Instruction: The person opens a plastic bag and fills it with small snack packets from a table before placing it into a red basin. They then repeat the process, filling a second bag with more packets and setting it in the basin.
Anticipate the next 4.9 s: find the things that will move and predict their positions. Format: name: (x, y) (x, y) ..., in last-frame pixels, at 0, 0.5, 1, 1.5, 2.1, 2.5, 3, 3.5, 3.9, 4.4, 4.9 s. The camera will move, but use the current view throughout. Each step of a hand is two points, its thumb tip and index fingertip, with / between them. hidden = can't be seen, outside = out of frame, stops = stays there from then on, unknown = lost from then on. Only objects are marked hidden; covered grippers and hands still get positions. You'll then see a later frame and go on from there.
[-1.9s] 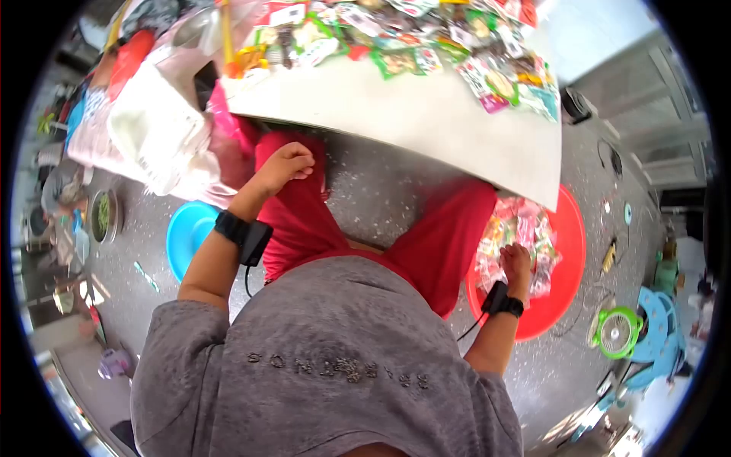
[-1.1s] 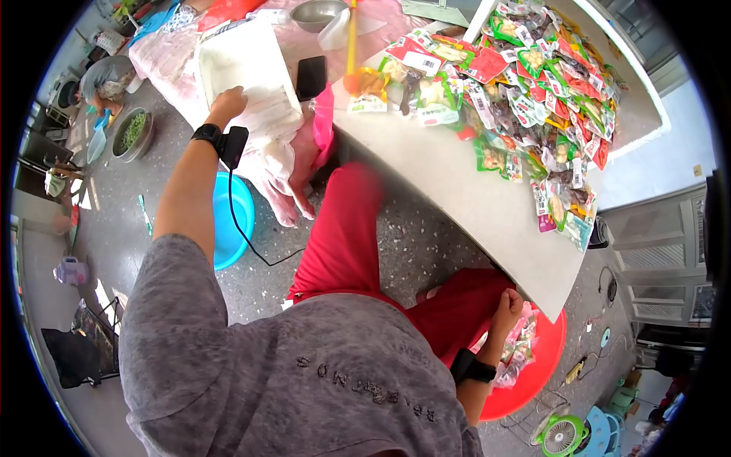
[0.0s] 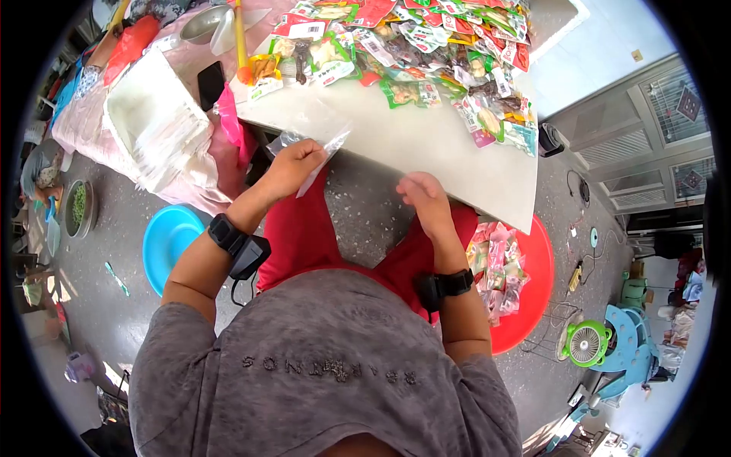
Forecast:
clear zip bag: (311, 137) (345, 157) (355, 156) (368, 153) (370, 110) (356, 113) (353, 114) (358, 100) (363, 112) (361, 114) (372, 120)
green snack packet: (409, 93) (409, 93) (409, 93) (409, 93) (409, 93) (409, 93) (404, 92) (417, 131) (419, 140) (448, 147) (444, 164)
left hand: (322, 154)/(323, 161) (368, 185)/(370, 174) (369, 188)/(375, 179) (342, 154)/(349, 137) (368, 141)/(368, 136) (365, 143)/(364, 141) (366, 141)/(364, 140) (381, 128)/(382, 118) (400, 141)/(398, 129) (395, 140)/(394, 134) (403, 146)/(403, 141)
right hand: (407, 182)/(404, 179) (374, 173)/(370, 176) (381, 173)/(374, 177) (390, 152)/(385, 157) (411, 138)/(408, 137) (470, 134)/(470, 130) (413, 99)/(413, 88) (421, 145)/(423, 143) (444, 138)/(452, 136) (461, 160)/(461, 150) (459, 165)/(455, 158)

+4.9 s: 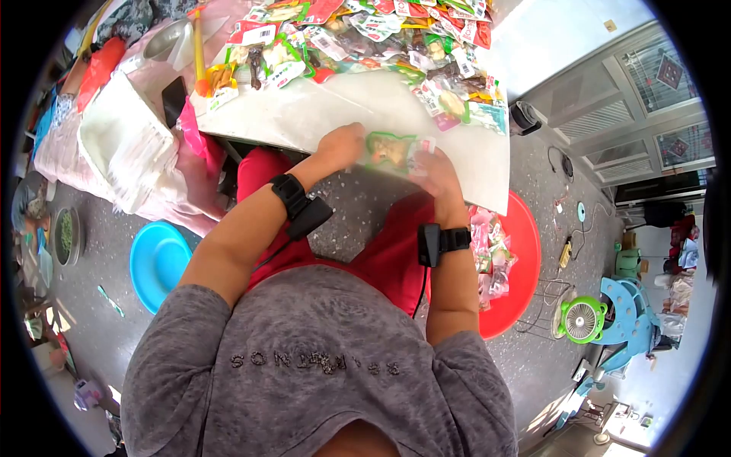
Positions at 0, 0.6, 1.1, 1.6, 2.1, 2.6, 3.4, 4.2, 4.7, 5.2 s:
clear zip bag: (322, 117) (335, 114) (335, 110) (359, 123) (355, 124) (363, 128) (335, 122) (336, 124) (326, 117) (328, 113)
green snack packet: (395, 152) (373, 129) (352, 110) (363, 116) stops
green snack packet: (284, 61) (284, 61) (284, 61) (284, 61) (335, 79) (386, 119) (412, 153) (390, 156) (342, 128) (318, 117)
left hand: (358, 139)/(359, 134) (374, 146)/(381, 136) (377, 137)/(382, 128) (334, 66)/(332, 67) (333, 83)/(326, 83) (356, 128)/(352, 127) (368, 158)/(364, 146) (367, 147)/(363, 146) (369, 150)/(370, 142) (363, 142)/(371, 131)
right hand: (417, 152)/(413, 144) (394, 149)/(389, 148) (389, 139)/(385, 144) (394, 144)/(392, 140) (400, 142)/(397, 139) (417, 141)/(422, 128) (415, 166)/(419, 159) (396, 159)/(396, 156) (380, 144)/(383, 139) (378, 136)/(376, 130)

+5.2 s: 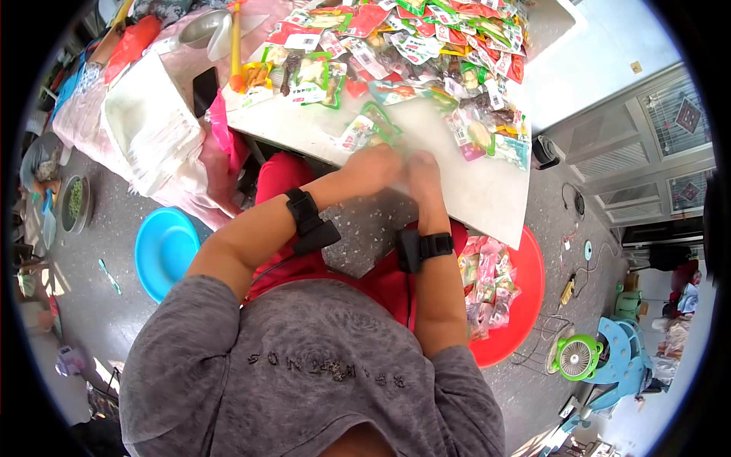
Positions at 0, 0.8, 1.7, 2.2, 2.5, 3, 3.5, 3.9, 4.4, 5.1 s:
clear zip bag: (363, 130) (371, 142) (381, 154) (381, 154) (366, 136) (367, 139) (369, 136) (372, 135) (373, 135) (373, 146)
green snack packet: (363, 137) (382, 153) (382, 153) (382, 153) (382, 153) (382, 153) (382, 153) (382, 153) (382, 153) (359, 153)
green snack packet: (335, 85) (335, 78) (373, 112) (435, 169) (442, 181) (412, 183) (400, 161) (398, 152) (378, 132) (374, 139)
left hand: (394, 164)/(403, 154) (334, 95)/(336, 89) (355, 106)/(355, 108) (409, 178)/(411, 162) (395, 185)/(394, 148) (385, 165)/(384, 160) (395, 172)/(399, 160) (395, 174)/(400, 163) (392, 177)/(397, 170) (366, 190)/(375, 179)
right hand: (407, 159)/(406, 153) (413, 161)/(412, 158) (429, 163)/(428, 156) (449, 189)/(452, 182) (461, 196)/(464, 190) (433, 189)/(434, 183) (411, 158)/(410, 154) (411, 162)/(409, 159) (397, 168)/(394, 159) (416, 160)/(419, 151)

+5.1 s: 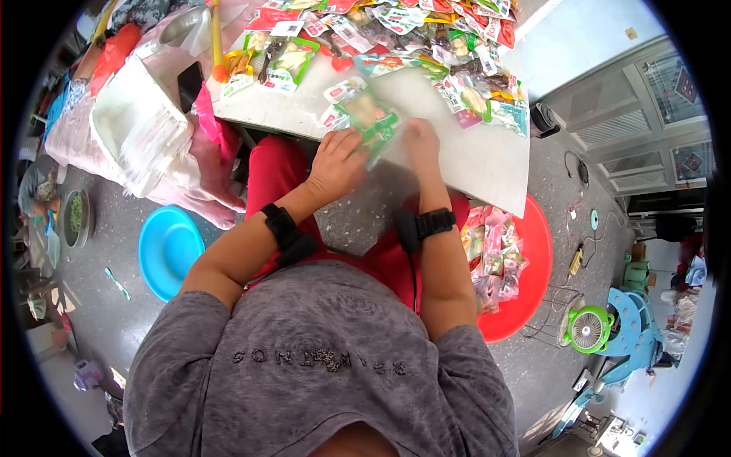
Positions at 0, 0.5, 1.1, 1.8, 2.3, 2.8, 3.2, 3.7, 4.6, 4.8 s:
clear zip bag: (361, 119) (394, 112) (433, 198) (533, 281) (493, 283) (484, 260) stops
green snack packet: (361, 111) (392, 114) (429, 203) (511, 270) (477, 286) hidden hidden hidden hidden hidden
left hand: (357, 164)/(365, 151) (383, 77)/(381, 78) (413, 164)/(414, 163) (380, 187)/(385, 187) (351, 194)/(349, 195) (344, 186)/(343, 188) (461, 287)/(498, 255) (474, 396)/(530, 361) (267, 104)/(282, 97) (167, 96)/(166, 87)
right hand: (408, 130)/(411, 120) (463, 123)/(461, 117) (471, 215)/(476, 208) (527, 277)/(527, 277) (499, 284)/(500, 285) (476, 267)/(478, 266) (450, 214)/(452, 211) (434, 205)/(435, 200) stops

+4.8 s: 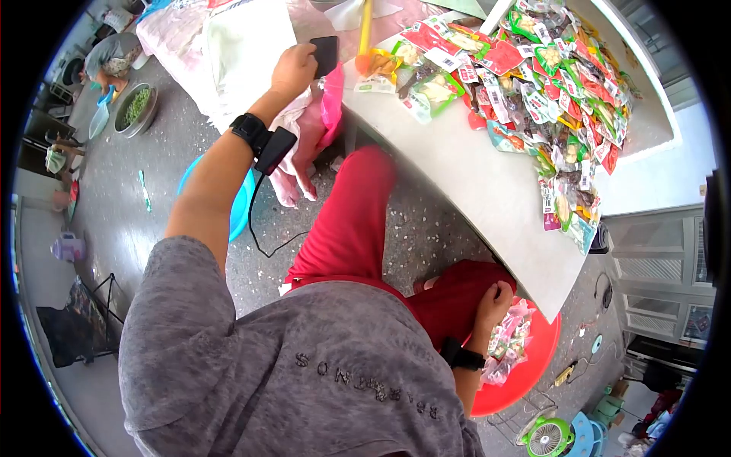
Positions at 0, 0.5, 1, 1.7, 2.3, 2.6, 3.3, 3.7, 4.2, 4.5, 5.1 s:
clear zip bag: hidden hidden hidden (408, 196) (409, 206) (414, 210) (460, 202) (477, 164) (499, 190) (499, 183) (501, 191)
clear packet with dark snack: hidden hidden hidden (508, 112) (508, 112) (508, 112) (508, 112) (508, 112) (508, 112) (509, 104) (527, 139)
left hand: (310, 56)/(313, 47) (257, 66)/(256, 64) (249, 48)/(246, 51) (430, 222)/(428, 224) (433, 239)/(432, 239) (433, 240)/(431, 240) (450, 214)/(461, 209) (480, 206)/(489, 199) (509, 175)/(514, 162) (500, 114)/(498, 108) (512, 146)/(516, 144)
right hand: (496, 286)/(500, 283) (496, 286)/(500, 283) (497, 287)/(500, 284) (444, 235)/(440, 229) (446, 234)/(437, 235) (444, 235)/(438, 237) (475, 223)/(468, 223) (494, 208)/(489, 207) (512, 214)/(523, 207) (514, 212)/(526, 203) (521, 211)/(532, 205)

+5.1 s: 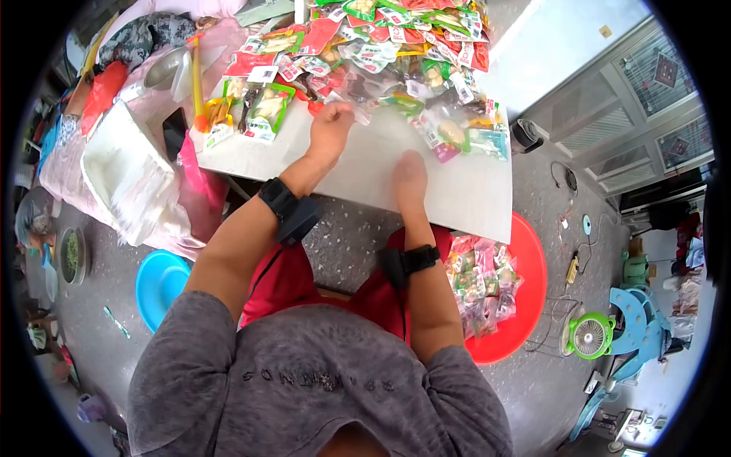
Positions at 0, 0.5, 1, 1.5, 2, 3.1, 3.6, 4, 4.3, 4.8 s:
clear zip bag: (365, 158) (345, 159) (334, 154) (344, 159) (351, 164) (332, 163) stops
clear packet with dark snack: (356, 96) (399, 155) (430, 189) (412, 199) (385, 189) (348, 151) stops
clear packet with dark snack: (251, 99) (251, 99) (251, 99) (251, 99) (251, 99) (251, 97) (274, 94) (337, 170) (373, 220) (428, 208)
left hand: (347, 112)/(350, 108) (378, 186)/(378, 170) (370, 178)/(365, 175) (379, 185)/(375, 185) (379, 197)/(376, 195) (261, 127)/(248, 112) (260, 113)/(262, 113) (344, 184)/(346, 185) (381, 212)/(390, 211) (367, 194)/(362, 189)
right hand: (398, 163)/(407, 150) (403, 175)/(418, 161) (450, 209)/(459, 190) (432, 209)/(435, 190) (410, 201)/(415, 188) (408, 185)/(410, 180) (403, 187)/(406, 180) (376, 202)/(361, 205) (399, 233)/(383, 224) (463, 233)/(464, 228)

